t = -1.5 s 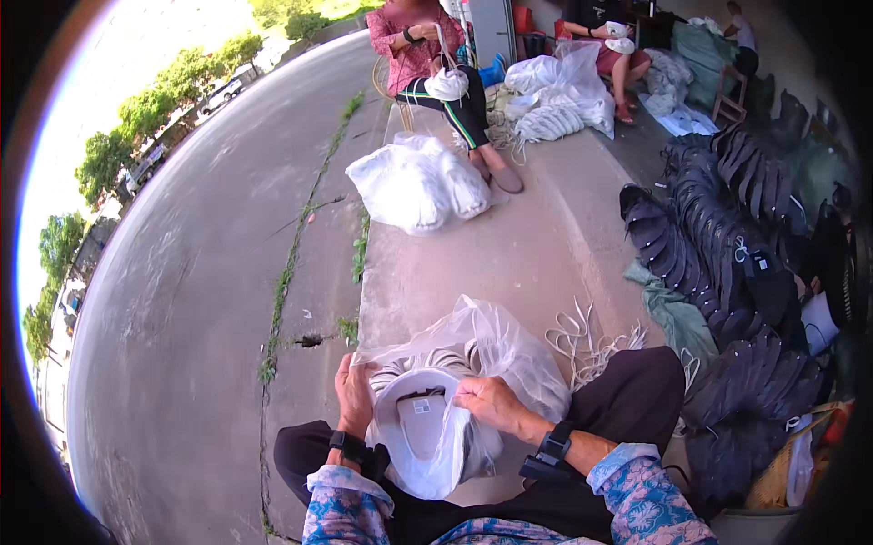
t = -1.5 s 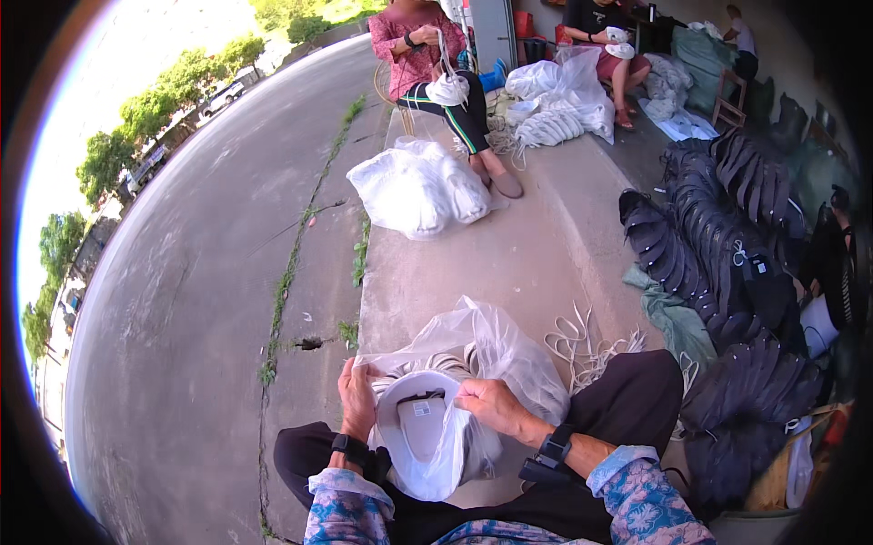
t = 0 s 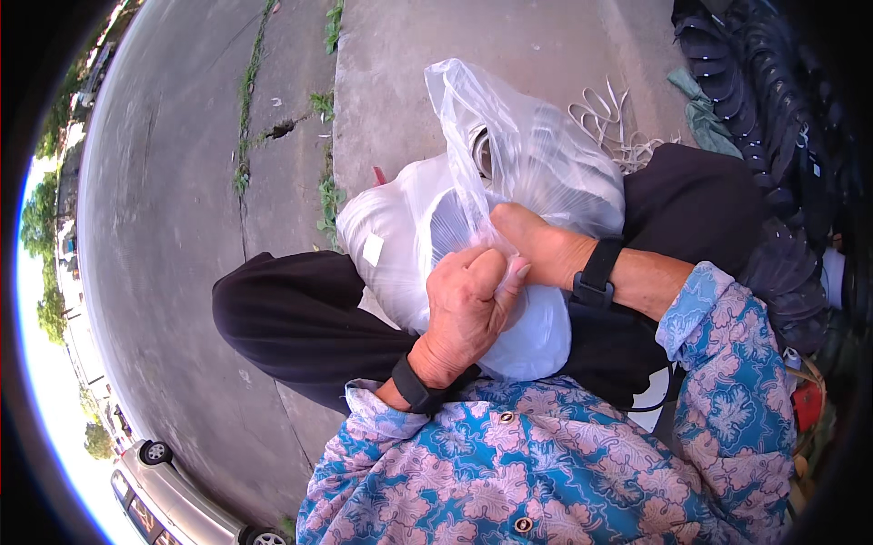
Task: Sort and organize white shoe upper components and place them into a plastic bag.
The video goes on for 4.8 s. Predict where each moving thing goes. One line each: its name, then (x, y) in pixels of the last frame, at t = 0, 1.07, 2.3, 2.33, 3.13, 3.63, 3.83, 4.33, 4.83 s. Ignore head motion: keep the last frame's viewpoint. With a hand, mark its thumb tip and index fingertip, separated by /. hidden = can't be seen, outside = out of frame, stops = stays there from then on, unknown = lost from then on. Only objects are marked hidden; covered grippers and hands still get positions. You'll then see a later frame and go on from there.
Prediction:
translucent plastic bag of white shoe uppers: (480, 218) (487, 238) (487, 239) (488, 238) (487, 212) (479, 219) (473, 220) (467, 224) (461, 217)
left hand: (518, 265)/(488, 287) (547, 296)/(551, 240) (535, 311)/(536, 218) (531, 316)/(535, 222) (509, 278)/(501, 224) (464, 235)/(471, 214) (497, 244)/(501, 229) (529, 234)/(518, 226) (591, 260)/(550, 237)
right hand: (493, 257)/(499, 254) (577, 334)/(533, 279) (580, 276)/(615, 254) (579, 282)/(614, 258) (523, 215)/(546, 212) (517, 238)/(542, 230) (514, 240)/(531, 235) (539, 220)/(558, 217) (541, 191)/(537, 175)

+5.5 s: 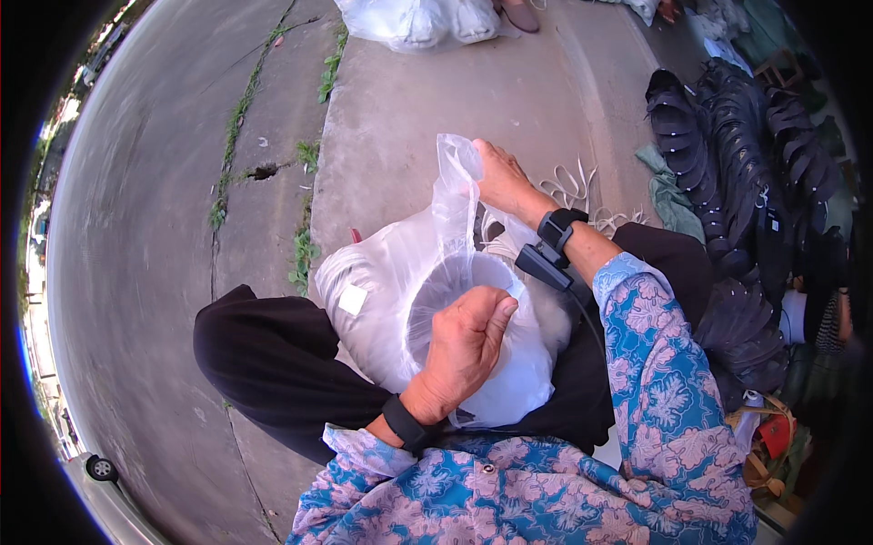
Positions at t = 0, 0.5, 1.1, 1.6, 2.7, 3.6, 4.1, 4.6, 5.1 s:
translucent plastic bag of white shoe uppers: (443, 293) (462, 302) (469, 274) (461, 288) (454, 287) (466, 289) (460, 294) (497, 284) (497, 287)
left hand: (512, 303)/(507, 311) (482, 276)/(475, 255) (459, 234)/(459, 243) (444, 246)/(459, 270) (521, 299)/(499, 319) (516, 274)/(506, 224) (493, 242)/(493, 252) (498, 251)/(490, 270) (497, 248)/(502, 261)
right hand: (469, 183)/(482, 143) (523, 206)/(522, 211) (532, 240)/(533, 236) (527, 309)/(537, 298) (479, 361)/(472, 353) (512, 257)/(514, 260) (569, 306)/(561, 281) (509, 272)/(501, 260) (485, 287)/(482, 236)

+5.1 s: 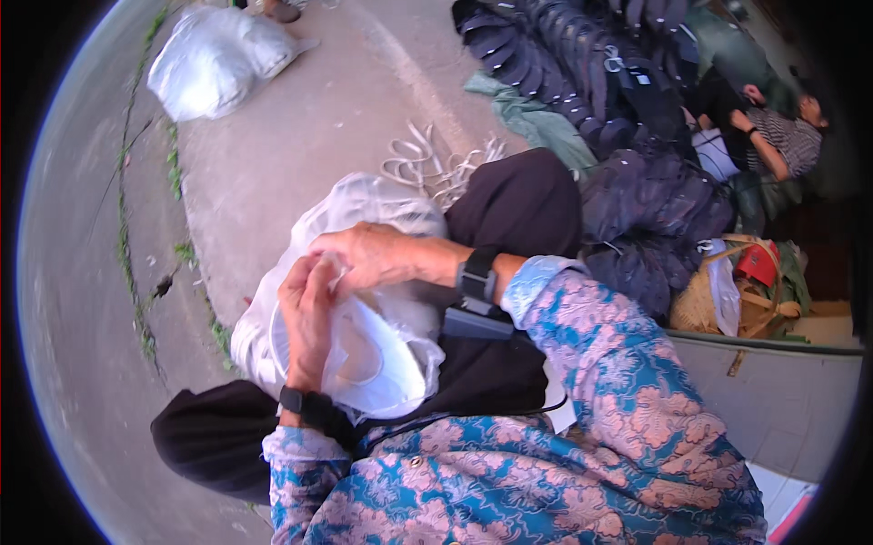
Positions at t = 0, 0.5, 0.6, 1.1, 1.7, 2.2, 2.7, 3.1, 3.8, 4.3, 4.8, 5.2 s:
translucent plastic bag of white shoe uppers: (348, 293) (324, 317) (322, 316) (323, 314) (321, 314) (322, 325) (313, 333) (311, 344) (314, 343) (314, 353) stops
left hand: (324, 261)/(336, 269) (263, 247)/(284, 267) (272, 240)/(296, 258) (440, 379)/(352, 307) (437, 332)/(429, 329) (337, 340)/(328, 365) (301, 337)/(291, 368) (311, 340)/(299, 369) (317, 312)/(309, 335) (314, 309)/(300, 333) (368, 409)/(312, 384) (331, 351)/(313, 349)
right hand: (339, 299)/(313, 257) (338, 306)/(323, 272) (333, 316)/(322, 286) (321, 253)/(327, 261) (317, 237)/(315, 243) (344, 295)/(339, 297) (332, 314)/(331, 325) (347, 317)/(346, 327) (324, 347)/(318, 341) (321, 356)/(314, 345) (322, 347)/(335, 348) (317, 326)/(329, 329)

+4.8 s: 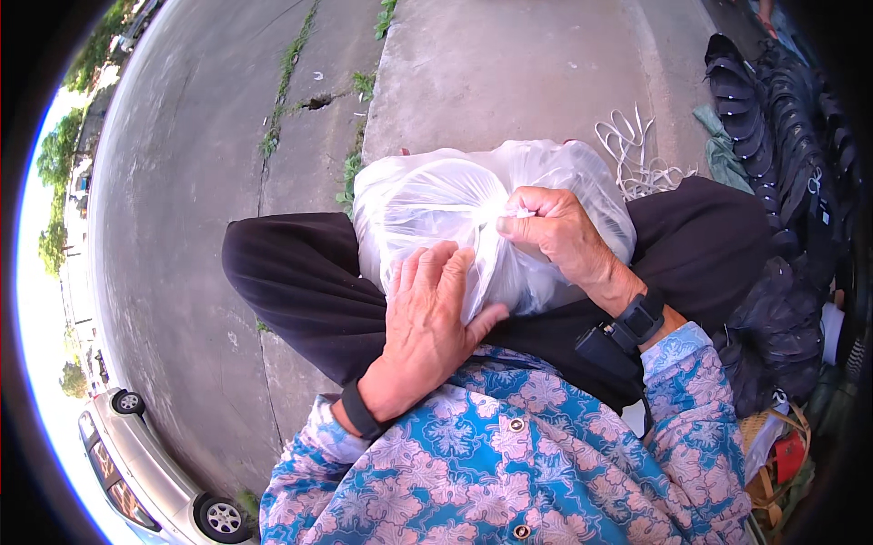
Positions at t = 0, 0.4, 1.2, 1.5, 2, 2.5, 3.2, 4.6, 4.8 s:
translucent plastic bag of white shoe uppers: (488, 225) (486, 228) (483, 221) (498, 220) (496, 220) (497, 219) (483, 225) (509, 225) (511, 223)
left hand: (495, 312)/(468, 254) (499, 240)/(487, 226) (516, 238)/(511, 227) (506, 235)/(507, 226) (529, 228)/(529, 209) (554, 245)/(544, 233) (543, 211)/(538, 229) (525, 190)/(516, 222) (530, 214)/(517, 240)
right hand: (499, 230)/(507, 239) (514, 208)/(519, 219) (572, 178)/(562, 192) (533, 267)/(544, 222) (536, 197)/(527, 211) (564, 154)/(553, 159) (553, 249)/(555, 220) (534, 270)/(550, 268) (532, 254)/(543, 256)

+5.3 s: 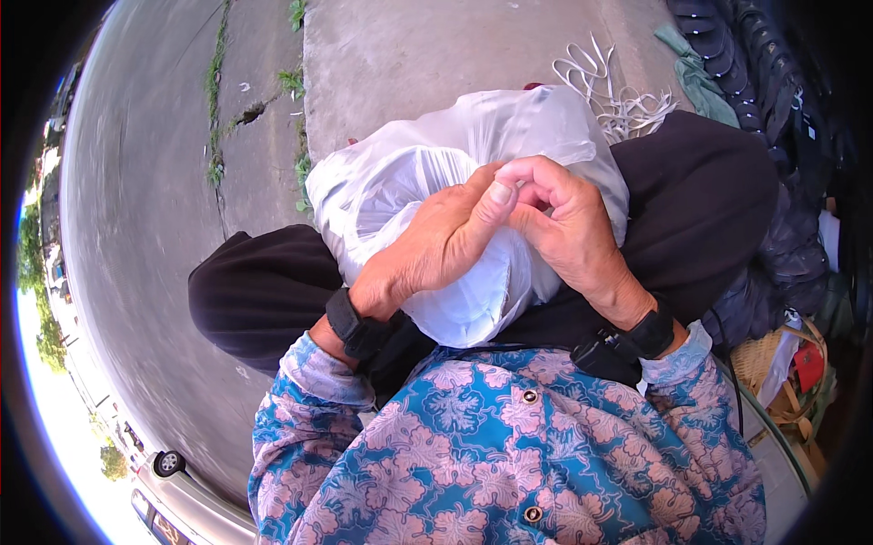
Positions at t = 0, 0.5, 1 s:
left hand: (507, 182)/(512, 181) (507, 215)/(511, 197) (487, 182)/(484, 210)
right hand: (503, 207)/(503, 186) (534, 211)/(537, 208) (574, 237)/(579, 232)

